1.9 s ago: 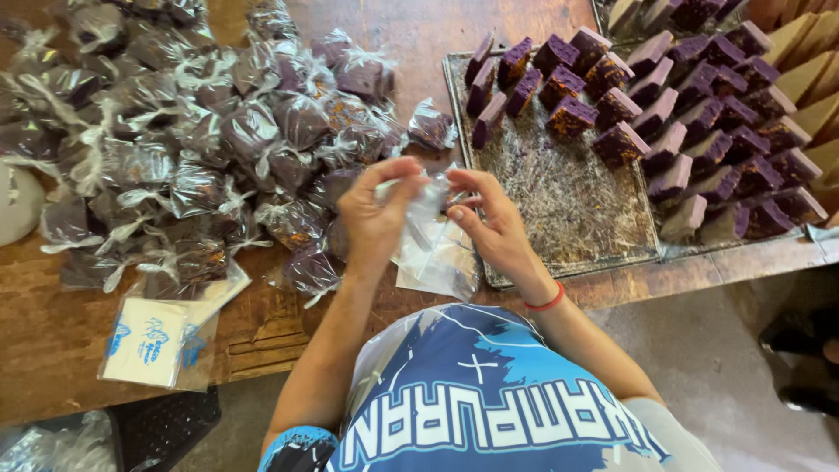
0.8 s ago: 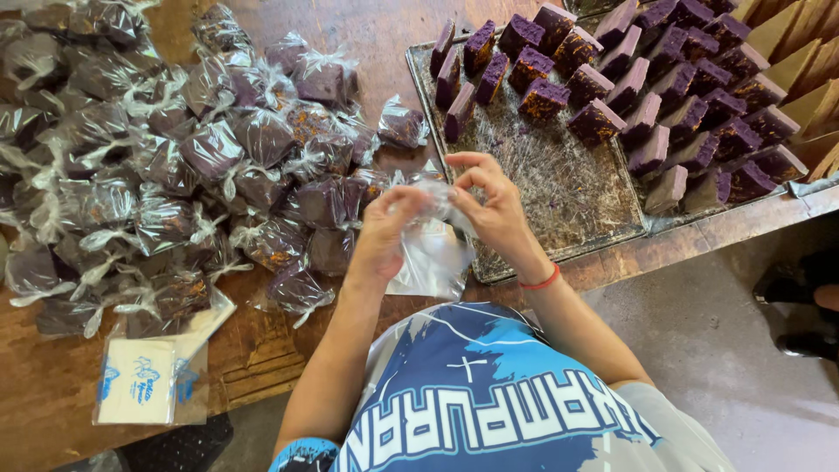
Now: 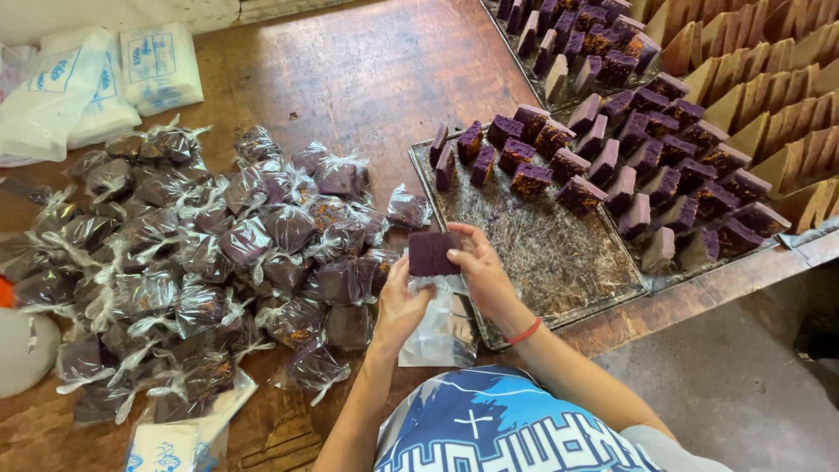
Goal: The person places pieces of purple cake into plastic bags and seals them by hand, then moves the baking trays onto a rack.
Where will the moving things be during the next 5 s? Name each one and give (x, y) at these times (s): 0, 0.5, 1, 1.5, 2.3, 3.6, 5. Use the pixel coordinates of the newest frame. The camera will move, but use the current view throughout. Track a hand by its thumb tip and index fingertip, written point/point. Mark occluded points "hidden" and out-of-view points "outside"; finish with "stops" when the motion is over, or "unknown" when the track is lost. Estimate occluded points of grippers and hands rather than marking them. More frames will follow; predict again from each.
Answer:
purple cake slice: (434, 253) (435, 272) (437, 294) (465, 270) (516, 372) (482, 322) hidden
clear plastic bag: (433, 283) (445, 280) (436, 285) (456, 265) (494, 360) (461, 320) hidden
left hand: (429, 288)/(418, 254) (438, 306)/(439, 263) (427, 302)/(428, 270) (447, 314)/(445, 309) (480, 329)/(485, 342) (414, 300)/(413, 294) (473, 224)/(471, 225)
right hand: (452, 255)/(450, 228) (447, 298)/(441, 278) (455, 303)/(455, 283) (501, 306)/(494, 305) (495, 333)/(491, 327) (505, 314)/(500, 307) (544, 205)/(542, 188)

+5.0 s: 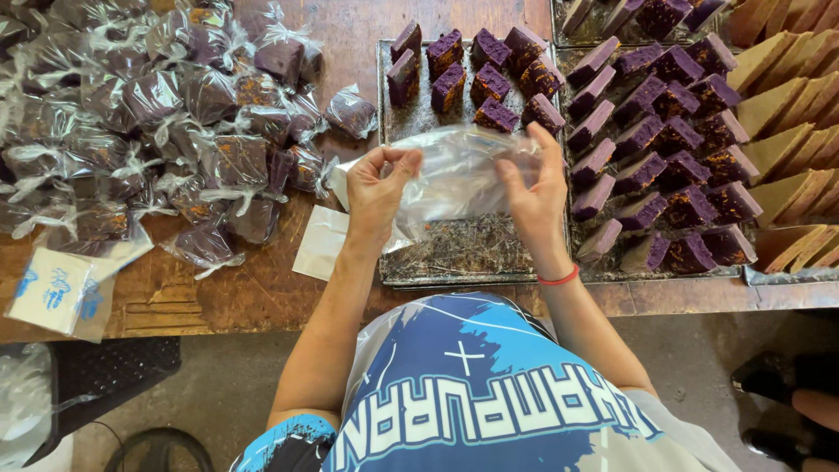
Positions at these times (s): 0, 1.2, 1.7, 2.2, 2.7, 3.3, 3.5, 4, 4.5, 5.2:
purple cake slice: (546, 164) (546, 164) (536, 152) (517, 137) (463, 159) (458, 176) (453, 175) (442, 174) (434, 160) (443, 197)
clear plastic bag: (461, 173) (454, 198) (460, 193) (456, 168) (478, 139) (449, 172) (445, 177) (445, 182) (434, 160) (444, 192)
left hand: (417, 156)/(417, 157) (423, 173)/(421, 177) (442, 189)/(434, 175) (443, 164)/(448, 131) (444, 176)/(443, 130) (437, 201)/(442, 187) (434, 210)/(431, 169) (431, 189)/(437, 141) (428, 178)/(414, 130) (424, 154)/(422, 144)
right hand: (508, 159)/(515, 138) (503, 175)/(505, 171) (514, 159)/(529, 148) (534, 152)/(563, 114) (476, 185)/(479, 156) (450, 181)/(462, 166) (447, 190)/(456, 177) (435, 190)/(435, 154) (458, 179)/(467, 171) (485, 161)/(478, 160)

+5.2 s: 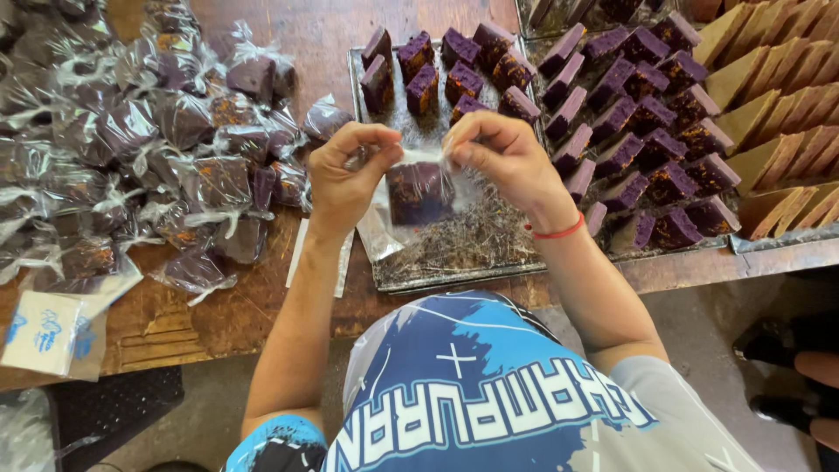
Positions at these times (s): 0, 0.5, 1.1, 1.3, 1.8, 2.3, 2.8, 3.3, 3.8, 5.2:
purple cake slice: (421, 191) (448, 227) (420, 203) (368, 174) (170, 62) hidden hidden hidden hidden hidden
purple cake slice: (467, 110) (467, 110) (467, 110) (467, 110) (467, 110) (467, 110) (467, 110) (464, 115) (424, 130) (446, 233)
clear plastic bag: (421, 186) (444, 231) (418, 209) (413, 191) (174, 65) hidden hidden hidden hidden hidden
clear plastic bag: hidden hidden hidden hidden (405, 191) (420, 168) (430, 175) (435, 182) (422, 185) (444, 226)
left hand: (397, 150)/(394, 140) (435, 194)/(439, 200) (417, 178)/(425, 178) (419, 187)/(415, 187) (237, 125)/(202, 110) (396, 141)/(393, 121) (413, 165)/(414, 164) (386, 171)/(395, 168) (409, 169)/(408, 137) (414, 203)/(411, 194)
right hand: (458, 151)/(451, 151) (431, 180)/(426, 175) (423, 191)/(416, 181) (430, 189)/(423, 174) (403, 195)/(395, 160) (456, 143)/(450, 151) (455, 156)/(463, 143) (464, 124)/(475, 83) (427, 152)/(446, 98) (472, 203)/(470, 200)

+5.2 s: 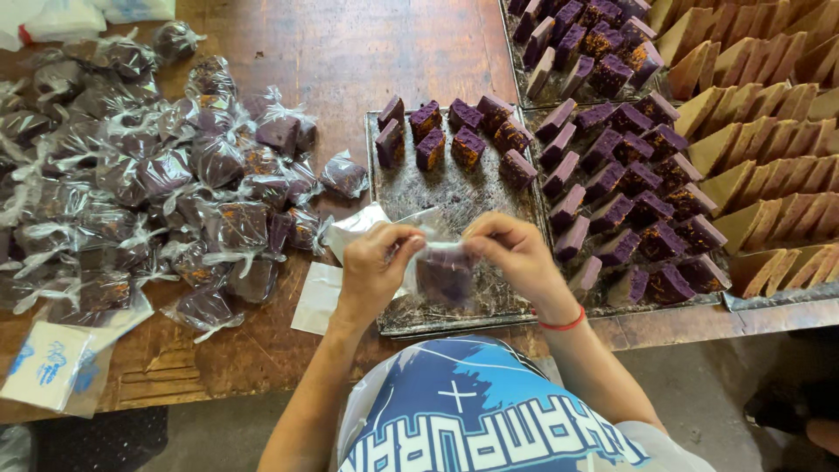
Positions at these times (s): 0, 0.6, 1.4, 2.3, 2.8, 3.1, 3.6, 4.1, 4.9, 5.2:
purple cake slice: (446, 275) (444, 286) (390, 247) hidden hidden hidden hidden hidden hidden hidden
purple cake slice: (516, 168) (516, 168) (516, 168) (516, 168) (516, 168) (509, 168) (460, 177) (434, 194) (419, 220) (429, 184)
clear plastic bag: (444, 269) (441, 280) (390, 247) hidden hidden hidden hidden hidden hidden hidden
clear plastic bag: hidden hidden hidden (431, 218) (425, 226) (409, 190) (424, 202) (442, 187) (421, 215) (430, 186)
left hand: (417, 246)/(414, 239) (429, 260)/(428, 255) (358, 219)/(360, 214) (403, 206)/(405, 200) (400, 228)/(401, 231) (402, 212)/(382, 196) (413, 209)/(409, 190) (420, 204)/(429, 172) (409, 209)/(405, 181) (415, 196)/(410, 194)
right hand: (470, 248)/(468, 245) (439, 254)/(437, 258) (428, 265)/(427, 254) (464, 202)/(462, 208) (460, 204)/(466, 202) (509, 170)/(514, 150) (474, 188)/(471, 170) (448, 221)/(445, 197) (445, 217)/(447, 214) (458, 189)/(456, 196)

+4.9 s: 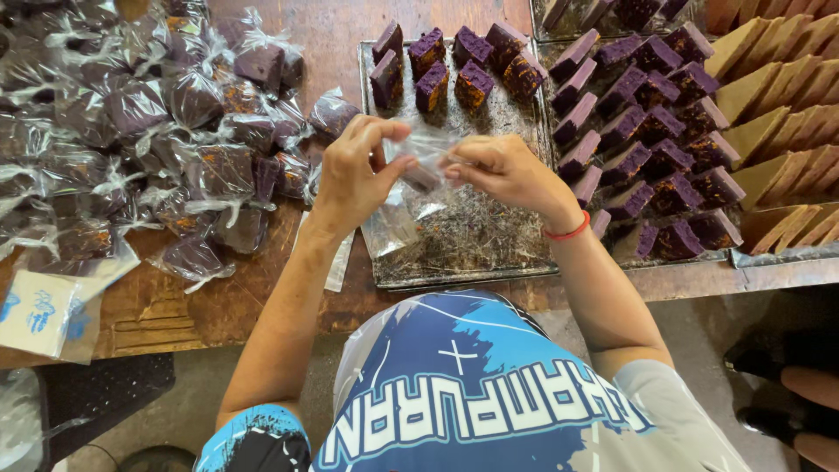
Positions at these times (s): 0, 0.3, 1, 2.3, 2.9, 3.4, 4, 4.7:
purple cake slice: (419, 172) (432, 129) (442, 207) (444, 260) hidden hidden hidden hidden
clear plastic bag: (422, 165) (432, 132) (441, 204) (443, 255) hidden hidden hidden hidden
clear plastic bag: hidden hidden hidden (424, 186) (424, 186) (465, 157) (471, 170) (494, 160)
left hand: (409, 158)/(404, 125) (415, 144)/(410, 141) (430, 171)/(437, 183) (441, 229)/(444, 227) (349, 151)/(306, 118) (459, 158)/(452, 155) (457, 183)/(451, 161) (428, 164)/(437, 160)
right hand: (449, 167)/(451, 164) (464, 135)/(462, 144) (444, 171)/(431, 163) (447, 228)/(448, 218) (496, 193)/(494, 184) (493, 188)/(508, 160) (510, 136)/(503, 145) (566, 135)/(561, 139)

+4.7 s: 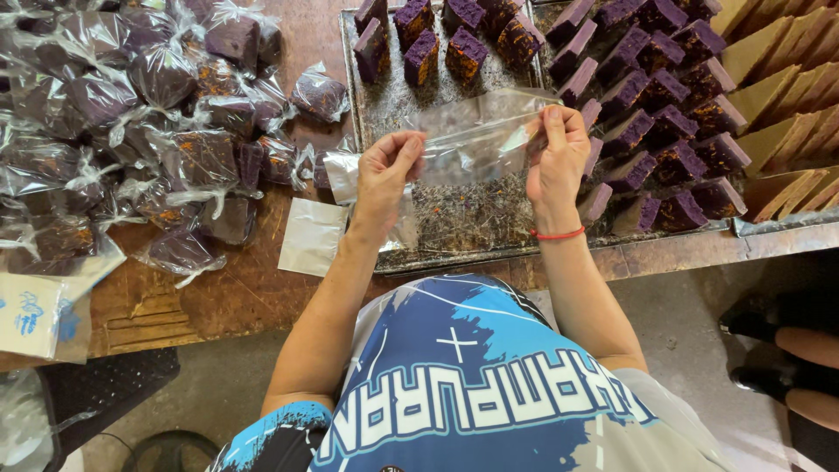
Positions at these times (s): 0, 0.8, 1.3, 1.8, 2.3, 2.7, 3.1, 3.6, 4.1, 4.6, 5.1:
purple cake slice: (464, 55) (464, 55) (464, 55) (464, 55) (464, 55) (464, 55) (464, 55) (464, 55) (470, 54) (420, 109) (416, 113)
clear plastic bag: (482, 138) (477, 109) (465, 114) (448, 115) (439, 115) (442, 115) (426, 140) (416, 116) (391, 104) (401, 112) (416, 112)
left hand: (414, 145)/(423, 141) (433, 132)/(442, 124) (420, 136)/(426, 133) (434, 151)/(434, 140) (423, 153)/(422, 149) (386, 136)/(385, 125) (380, 144)/(373, 121) (401, 169)/(399, 129) (368, 150)/(358, 109) (408, 129)/(408, 95) (415, 136)/(414, 71)
right hand: (557, 107)/(552, 112) (440, 176)/(442, 128) (455, 147)/(458, 131) (450, 155)/(450, 148) (437, 162)/(437, 162) (464, 136)/(461, 137) (453, 137)/(453, 137) (433, 122)/(444, 93) (460, 69)/(469, 36) (425, 127)/(429, 92) (421, 136)/(415, 119)

